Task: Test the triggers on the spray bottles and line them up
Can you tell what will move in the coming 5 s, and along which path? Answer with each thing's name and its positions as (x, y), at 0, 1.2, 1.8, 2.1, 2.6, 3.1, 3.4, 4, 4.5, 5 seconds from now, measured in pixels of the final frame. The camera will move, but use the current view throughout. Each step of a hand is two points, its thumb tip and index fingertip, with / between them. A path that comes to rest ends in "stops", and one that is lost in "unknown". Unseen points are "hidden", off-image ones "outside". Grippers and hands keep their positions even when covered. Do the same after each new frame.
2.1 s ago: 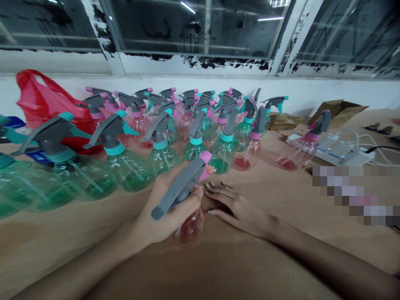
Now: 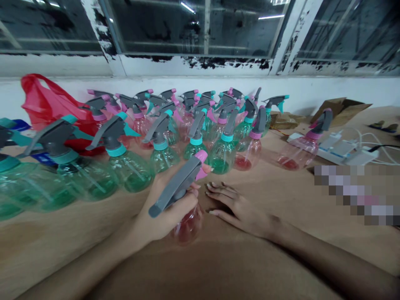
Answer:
left hand: (193, 192)/(205, 168) (196, 189)/(210, 174) (198, 187)/(209, 182) (196, 188)/(208, 182) (196, 188)/(205, 186) (194, 193)/(205, 187) (197, 191)/(212, 179) (197, 191)/(213, 174) (198, 192)/(215, 176) (198, 192)/(211, 182)

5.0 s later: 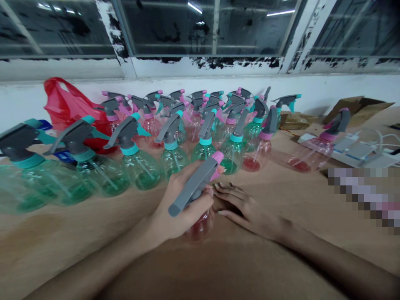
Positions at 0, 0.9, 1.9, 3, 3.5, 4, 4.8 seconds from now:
pink spray bottle with grey trigger head: (199, 203) (197, 203) (293, 189) (288, 144) (284, 138) (286, 140) (286, 140)
pink spray bottle with grey trigger head: (318, 147) (318, 147) (318, 147) (318, 147) (318, 147) (314, 142) (321, 178)
left hand: (209, 191)/(223, 181) (209, 188)/(219, 176) (306, 175)/(314, 159) (269, 218)/(276, 197) (269, 219)/(275, 200) (270, 216)/(277, 199) (336, 189)/(320, 150)
right hand: (223, 216)/(214, 193) (223, 216)/(214, 193) (277, 228)/(279, 184) (290, 153)/(293, 141) (285, 146)/(289, 135) (319, 140)/(333, 130) (311, 189)/(315, 174)

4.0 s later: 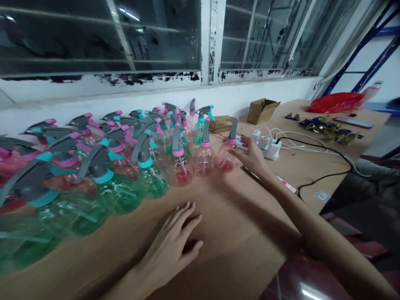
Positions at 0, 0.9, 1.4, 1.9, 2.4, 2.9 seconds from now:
pink spray bottle with grey trigger head: (229, 151) (223, 192) (170, 241) (99, 268) (96, 271) (98, 271)
left hand: (196, 240)/(202, 218) (223, 207)/(211, 171) (178, 225)/(183, 195) (104, 254)/(121, 225) (102, 255)/(124, 214) (108, 253)/(122, 208)
right hand: (229, 150)/(239, 139) (215, 206)/(222, 187) outside/(166, 229) (160, 235)/(157, 223) (158, 243)/(154, 219) (158, 246)/(154, 219)

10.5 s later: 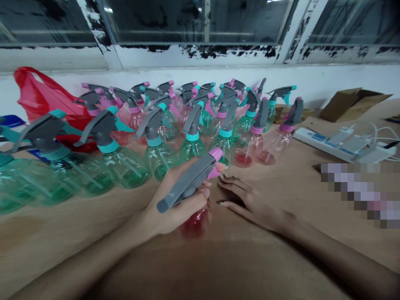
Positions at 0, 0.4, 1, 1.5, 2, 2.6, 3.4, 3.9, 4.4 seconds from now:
left hand: (206, 193)/(218, 175) (206, 193)/(218, 177) (207, 193)/(214, 182) (207, 193)/(213, 183) (207, 191)/(216, 181) (206, 188)/(212, 181) (204, 189)/(214, 178) (203, 189)/(211, 186) (207, 187)/(222, 170)
right hand: (226, 206)/(219, 184) (226, 206)/(219, 183) (227, 206)/(219, 183) (226, 206)/(219, 184) (227, 206)/(219, 184) (227, 206)/(219, 184) (227, 206)/(219, 183) (227, 206)/(219, 183) (227, 221)/(218, 184)

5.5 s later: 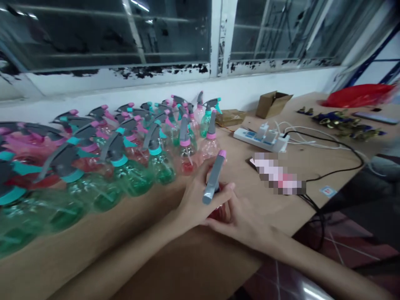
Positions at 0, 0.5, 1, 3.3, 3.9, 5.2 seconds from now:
pink spray bottle with grey trigger head: (217, 195) (240, 152) (232, 141) hidden (197, 163) (197, 163)
green spray bottle with grey trigger head: hidden hidden hidden hidden outside (31, 280)
left hand: (231, 187)/(224, 160) (206, 211)/(215, 194) (207, 210)/(213, 193) outside (52, 277)/(72, 227) (62, 248)/(88, 218)
right hand: (207, 224)/(210, 192) (238, 160)/(242, 145) (230, 149)/(234, 136) outside outside/(47, 269) (120, 274)/(120, 229)

